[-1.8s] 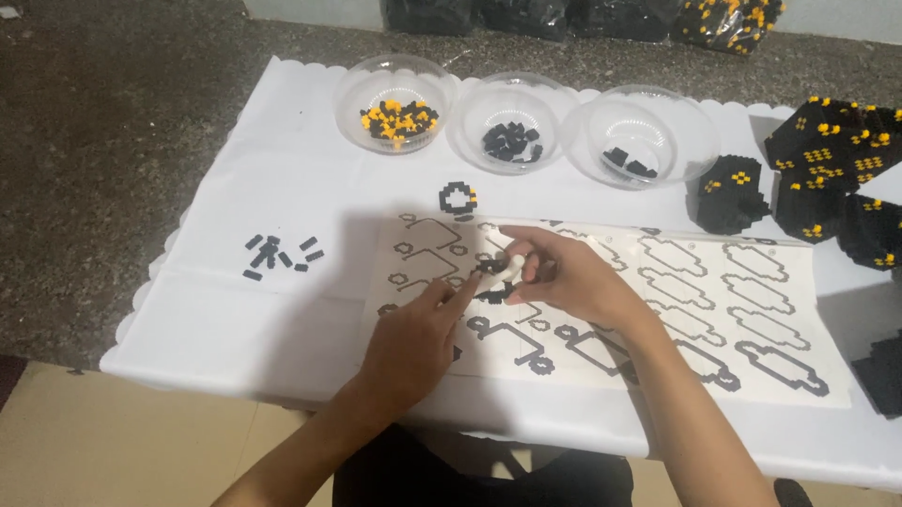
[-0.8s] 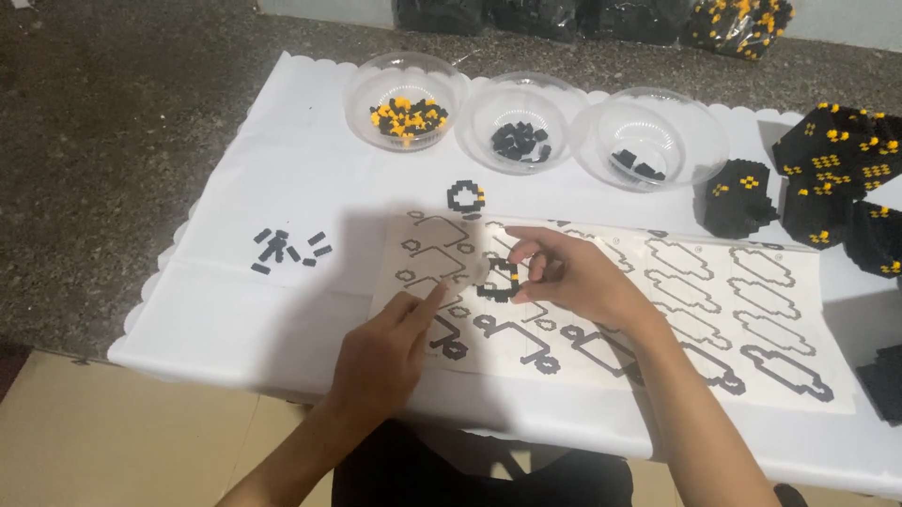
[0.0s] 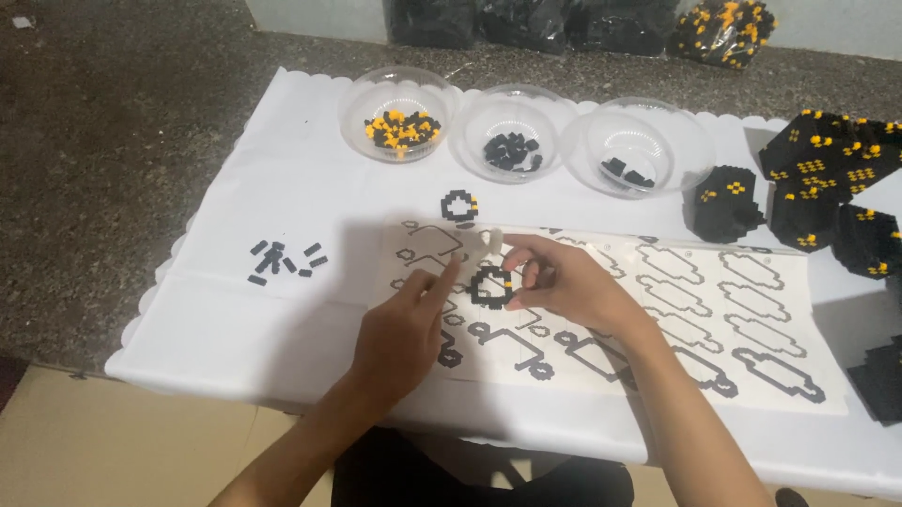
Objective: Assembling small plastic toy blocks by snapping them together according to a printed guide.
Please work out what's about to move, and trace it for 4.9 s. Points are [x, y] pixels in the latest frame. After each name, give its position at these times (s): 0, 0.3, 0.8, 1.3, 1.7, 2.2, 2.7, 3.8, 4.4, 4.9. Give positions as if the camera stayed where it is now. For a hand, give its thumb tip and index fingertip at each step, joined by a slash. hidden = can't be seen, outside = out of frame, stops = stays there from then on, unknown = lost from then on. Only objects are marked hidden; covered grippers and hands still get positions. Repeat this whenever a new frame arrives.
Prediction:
small white plastic mallet: [478, 255] [500, 265] [411, 132] [404, 167] [393, 183] [395, 189] [406, 183] [389, 193] stops
black and yellow block ring: [490, 287] [494, 288] [502, 269] [508, 248] [505, 248] [513, 247] [512, 246] [550, 216] [546, 215] [546, 210]
left hand: [442, 302]/[457, 265] [455, 307]/[476, 271] [382, 156]/[395, 141] [375, 181]/[391, 171] [371, 189]/[386, 184] [373, 197]/[382, 195] [425, 216]/[433, 201] [425, 227]/[437, 217] [291, 191]/[295, 187] [300, 251]/[317, 243]
right hand: [515, 309]/[509, 247] [513, 308]/[508, 241] [518, 293]/[501, 241] [522, 279]/[509, 231] [524, 267]/[508, 227] [532, 260]/[517, 229] [535, 257]/[526, 231] [555, 225]/[567, 202] [561, 218]/[562, 205] [556, 222]/[556, 207]

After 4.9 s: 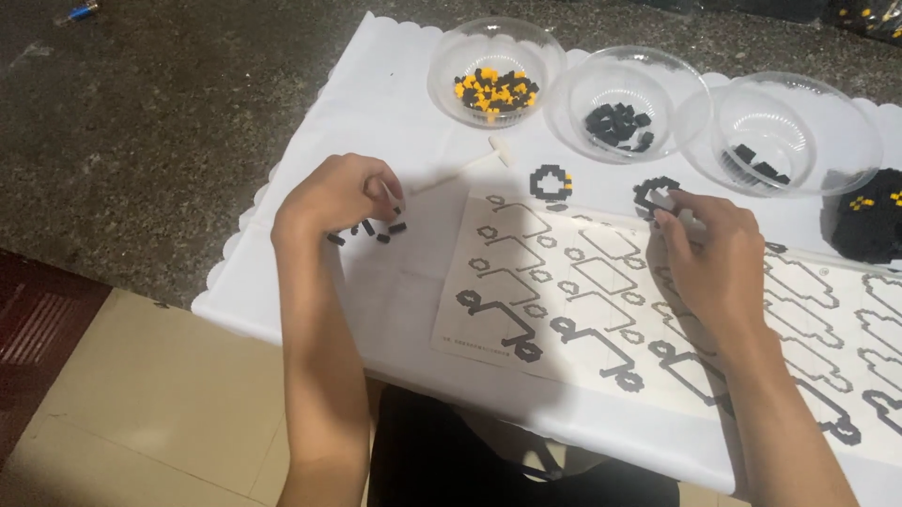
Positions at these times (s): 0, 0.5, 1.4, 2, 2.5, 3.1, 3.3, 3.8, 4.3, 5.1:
small black brick strip: [396, 225] [402, 229] [639, 218] [648, 203] [637, 213] [638, 217] stops
left hand: [379, 215]/[396, 208] [399, 236]/[403, 230] [637, 224]/[638, 217] [623, 189]/[635, 187] [624, 209]/[622, 191] [624, 213]/[624, 199] [623, 217]/[625, 200] [619, 219]/[622, 203] stops
right hand: [666, 214]/[667, 196] [669, 209]/[671, 201] [642, 226]/[628, 218] [663, 221]/[668, 197] [643, 232]/[644, 208] [640, 232]/[639, 206] [641, 235]/[641, 210] [642, 236]/[638, 211] stops

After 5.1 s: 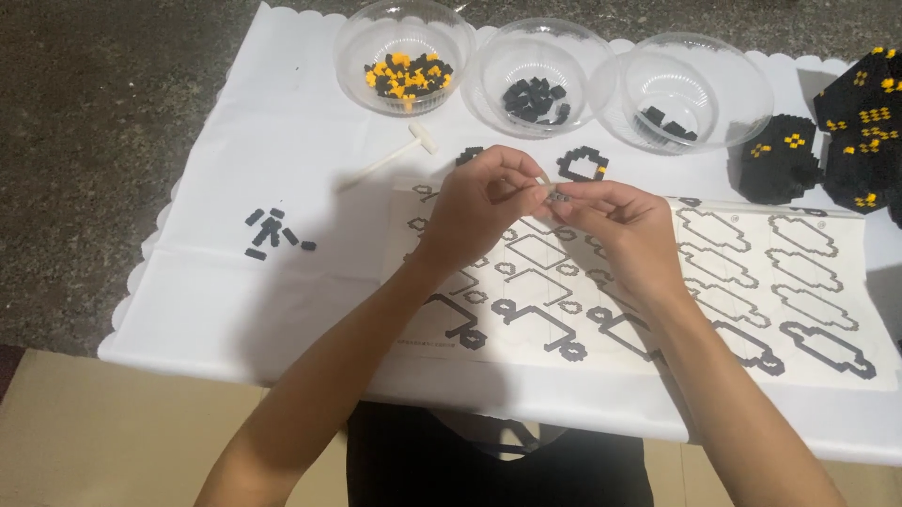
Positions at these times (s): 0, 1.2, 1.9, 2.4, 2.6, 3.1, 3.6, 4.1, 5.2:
small white plastic mallet: [396, 154] [395, 143] [521, 223] [525, 218] [525, 217] [532, 208] [529, 208] [521, 219] [536, 213]
small black brick strip: [557, 196] [526, 230] stops
left hand: [540, 194]/[542, 182] [369, 143]/[371, 134] [502, 227]/[503, 229] [504, 222]/[505, 231] [502, 218]/[502, 225] [508, 212]/[505, 223] [509, 211]/[509, 218] [500, 217]/[498, 224] [512, 213]/[509, 222]
right hand: [559, 212]/[555, 189] [547, 244]/[533, 221] [554, 242]/[541, 208] [548, 243]/[540, 206] stops

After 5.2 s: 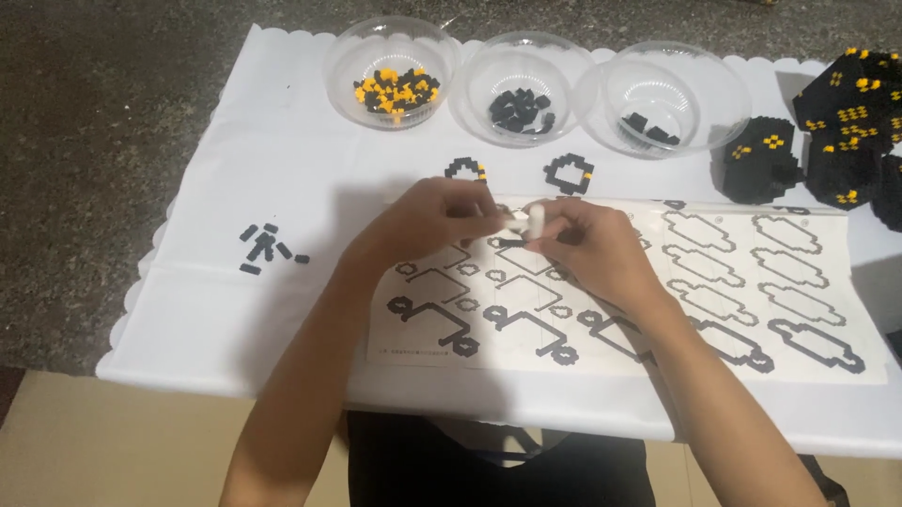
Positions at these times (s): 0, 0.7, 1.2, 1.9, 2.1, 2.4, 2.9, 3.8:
small white plastic mallet: [520, 221] [448, 134] [397, 161] [389, 167] [374, 175] stops
small black brick strip: [512, 244] [515, 230] [534, 200] [532, 204] [531, 205] [529, 207] [540, 205] [525, 217]
small black brick: hidden hidden hidden hidden hidden [242, 236] [261, 238] [515, 203]
left hand: [497, 222]/[495, 231] [438, 137]/[440, 147] [384, 167]/[389, 167] [362, 176]/[372, 160] [326, 170]/[342, 149] [232, 201]/[253, 186] [266, 231]/[280, 208] [515, 205]/[519, 193]
right hand: [532, 251]/[528, 218] [538, 241]/[525, 196] [562, 215]/[573, 159] [561, 219]/[568, 160] [561, 218]/[563, 163] [561, 219]/[561, 165] [568, 210]/[564, 161] [547, 229]/[547, 169]

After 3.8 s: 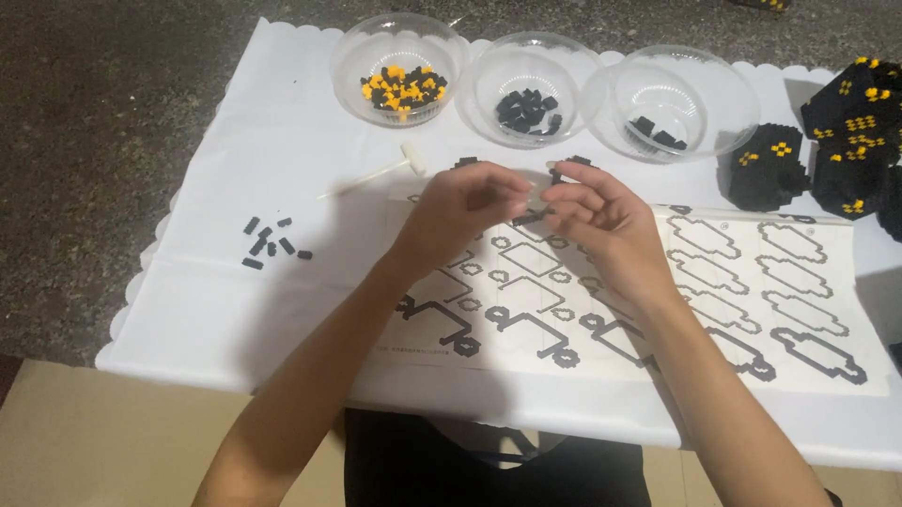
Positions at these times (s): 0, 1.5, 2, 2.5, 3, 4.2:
small black brick: [523, 203] [538, 196] [538, 200] stops
right hand: [554, 230]/[555, 169] [539, 217]/[540, 192] [536, 221]/[538, 196] stops

